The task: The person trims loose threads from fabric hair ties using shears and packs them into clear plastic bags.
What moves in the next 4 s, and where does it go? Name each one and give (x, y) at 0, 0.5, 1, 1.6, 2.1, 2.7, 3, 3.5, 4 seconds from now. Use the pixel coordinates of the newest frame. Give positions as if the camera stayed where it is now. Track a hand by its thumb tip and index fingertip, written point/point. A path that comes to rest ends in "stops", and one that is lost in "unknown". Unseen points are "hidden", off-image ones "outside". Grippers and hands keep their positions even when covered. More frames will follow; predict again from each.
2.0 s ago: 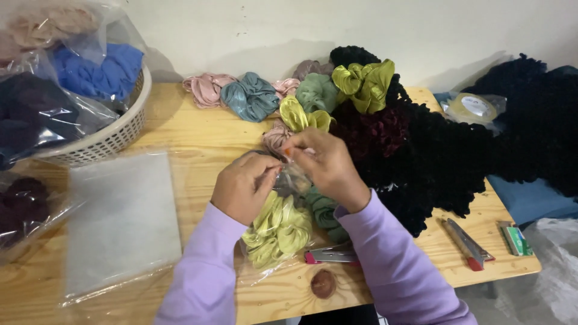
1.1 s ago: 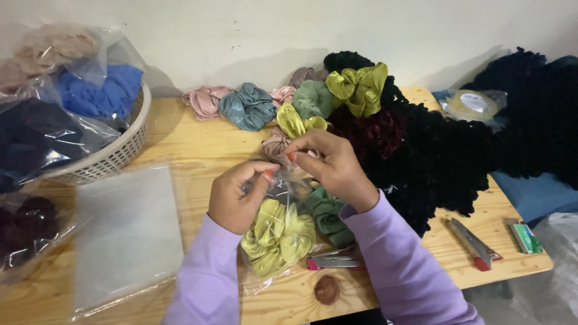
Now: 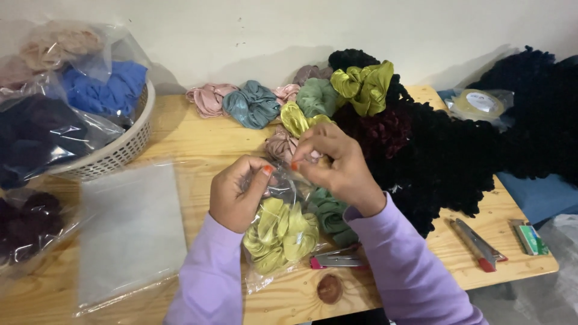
lime scrunchie in clear bag: (280, 233) (281, 233) (279, 231) (275, 227) (273, 204) (274, 205) (272, 208) (267, 204) (273, 196)
left hand: (266, 169)/(271, 172) (270, 168)/(278, 170) (267, 169)/(278, 169) (267, 170)/(266, 163) (237, 165)/(240, 155) (225, 161)/(231, 149) (221, 162)/(226, 160) (228, 168)/(226, 163) (235, 172)/(234, 153)
right hand: (292, 164)/(292, 155) (286, 167)/(285, 166) (287, 162)/(286, 159) (286, 171)/(282, 149) (298, 149)/(297, 142) (309, 145)/(301, 137) (311, 147)/(301, 144) (304, 154)/(298, 147) (300, 152)/(297, 137)

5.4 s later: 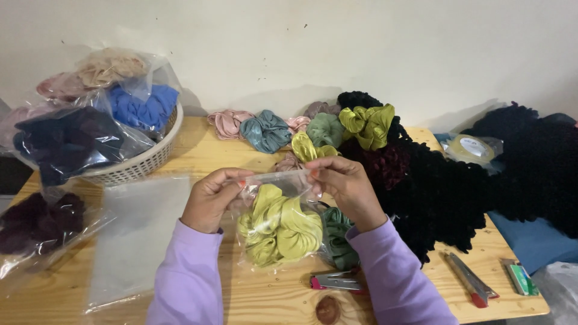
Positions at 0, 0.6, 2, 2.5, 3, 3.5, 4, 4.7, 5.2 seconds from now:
lime scrunchie in clear bag: (280, 223) (276, 224) (271, 223) (276, 233) (271, 226) (270, 226) (268, 226) (269, 233) (272, 236)
pink stapler: (337, 283) (337, 283) (337, 283) (337, 283) (337, 283) (327, 242) (312, 162) (277, 174) (277, 171)
left hand: (242, 184)/(249, 173) (240, 187)/(249, 183) (259, 195)/(260, 187) (271, 206)/(268, 189) (259, 195)/(260, 190) (258, 196)/(259, 189) (262, 197)/(262, 189) (268, 197)/(264, 192) (271, 197)/(268, 196)
right hand: (313, 173)/(307, 163) (318, 178)/(306, 175) (293, 194)/(295, 164) (282, 196)/(280, 196) (322, 267)/(321, 251) (322, 234)/(310, 222) (297, 148)/(287, 151) (256, 163)/(272, 175) (258, 160)/(273, 174)

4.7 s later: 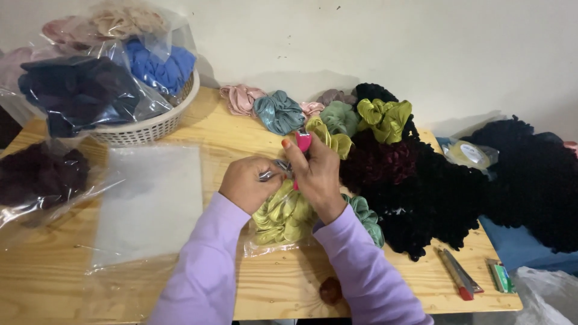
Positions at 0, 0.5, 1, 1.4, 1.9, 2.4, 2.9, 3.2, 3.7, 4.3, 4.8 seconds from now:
lime scrunchie in clear bag: (283, 214) (285, 217) (287, 208) (286, 192) (299, 182) outside (70, 220) (102, 217) (35, 234) (2, 242) (9, 254)
pink stapler: (301, 155) (299, 153) (340, 139) (352, 174) (334, 194) (336, 202) stops
stack of clear plastic bags: (149, 206) (149, 206) (149, 206) (149, 206) (149, 206) (149, 206) (149, 206) (149, 206) (149, 206) (151, 201) (173, 198)
left hand: (285, 178)/(281, 173) (288, 179)/(284, 177) (286, 176)/(285, 170) (274, 164)/(276, 156) (281, 162)/(283, 154) outside (28, 182)/(24, 179) (57, 179)/(56, 177) outside/(10, 188) outside outside
right hand: (284, 141)/(297, 156) (284, 139)/(296, 155) (337, 115)/(328, 130) (339, 183)/(351, 182) (327, 197)/(334, 185) (233, 209)/(232, 188) (199, 184)/(215, 154) (212, 189)/(223, 156) (159, 247)/(158, 200) (76, 304)/(59, 258) (115, 292)/(108, 245)

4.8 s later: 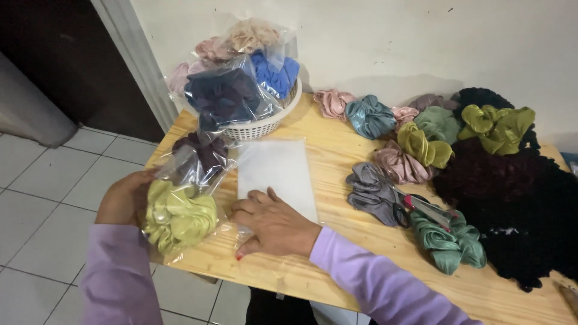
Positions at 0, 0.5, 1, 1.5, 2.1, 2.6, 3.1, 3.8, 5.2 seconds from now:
lime scrunchie in clear bag: (182, 214) (190, 231) (196, 232) (185, 215) stops
stack of clear plastic bags: (275, 188) (289, 186) (289, 187) (290, 189) (293, 184) stops
mauve satin scrunchie: (434, 103) (434, 103) (434, 103) (434, 103) (434, 103) (434, 103) (434, 103) (434, 103) (436, 86)
left hand: (155, 178)/(167, 171) (169, 192)/(158, 185) (199, 241)/(185, 207) (191, 230)/(174, 187) (211, 231)/(184, 187) (283, 248)/(271, 204) (376, 256)/(374, 209) (398, 158)/(398, 140) (378, 160)/(374, 146)
right hand: (237, 257)/(230, 219) (248, 254)/(245, 213) (254, 254)/(245, 213) (266, 251)/(255, 211) (311, 286)/(293, 233) (326, 288)/(309, 235) (540, 184)/(543, 172) outside (449, 88)/(456, 97)

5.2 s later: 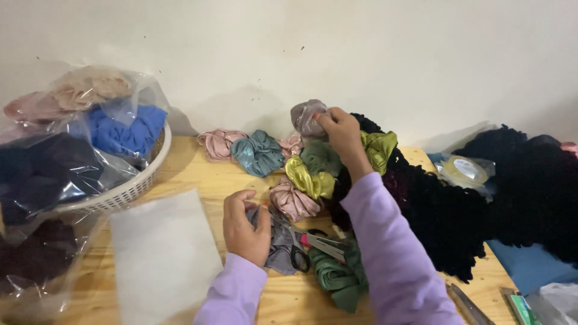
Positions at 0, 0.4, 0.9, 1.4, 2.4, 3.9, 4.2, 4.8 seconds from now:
pink stapler: (323, 246) (323, 246) (323, 246) (323, 246) (323, 246) (323, 246) (318, 233) (329, 239)
mauve satin scrunchie: (309, 118) (290, 188) (254, 209) (238, 206) (241, 199) (255, 210) (246, 198) (231, 180)
pink satin scrunchie: (219, 144) (219, 144) (219, 144) (219, 144) (268, 184) hidden hidden hidden
left hand: (262, 207)/(252, 194) (281, 207)/(258, 179) (234, 194)/(230, 201) (207, 197)/(200, 184) (207, 188)/(205, 175) (237, 187)/(239, 175) (221, 187)/(227, 167) (197, 176)/(192, 173)
right hand: (319, 119)/(327, 128) (297, 171)/(294, 179) (258, 167)/(262, 171) (232, 177)/(234, 165) (274, 219)/(272, 202) (341, 230)/(339, 231) (321, 250)/(328, 229) (323, 234)/(329, 228)

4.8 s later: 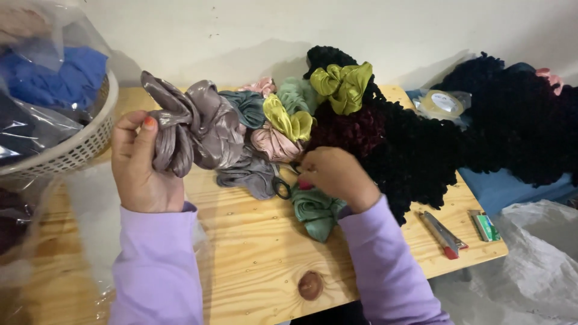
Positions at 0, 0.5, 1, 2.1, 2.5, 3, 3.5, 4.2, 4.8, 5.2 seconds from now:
pink stapler: (306, 182) hidden hidden (321, 194) hidden hidden hidden hidden hidden hidden
mauve satin scrunchie: (192, 126) (178, 124) (200, 134) (208, 142) (250, 176) (271, 187) (270, 186) (218, 157) (217, 162) (222, 158)
black-handled scissors: (280, 177) (280, 177) (287, 178) (298, 116) (277, 174) (317, 110) (311, 107) (281, 179) (310, 177) (318, 171)
left hand: (146, 121)/(141, 119) (153, 125)/(143, 93) (178, 133)/(170, 109) (187, 133)/(178, 122) (245, 146)/(247, 146) (288, 194)/(264, 149) (258, 163)/(265, 162) (190, 144)/(207, 137) (178, 155)/(199, 144) (186, 151)/(211, 132)
right hand: (299, 177)/(306, 171) (292, 179)/(285, 162) (277, 193)/(279, 163) (293, 161)/(298, 120) (252, 180)/(272, 133) (278, 164)/(294, 129) (280, 162)/(294, 129) (306, 226)/(287, 202) (312, 223)/(295, 208) (303, 224)/(292, 207)

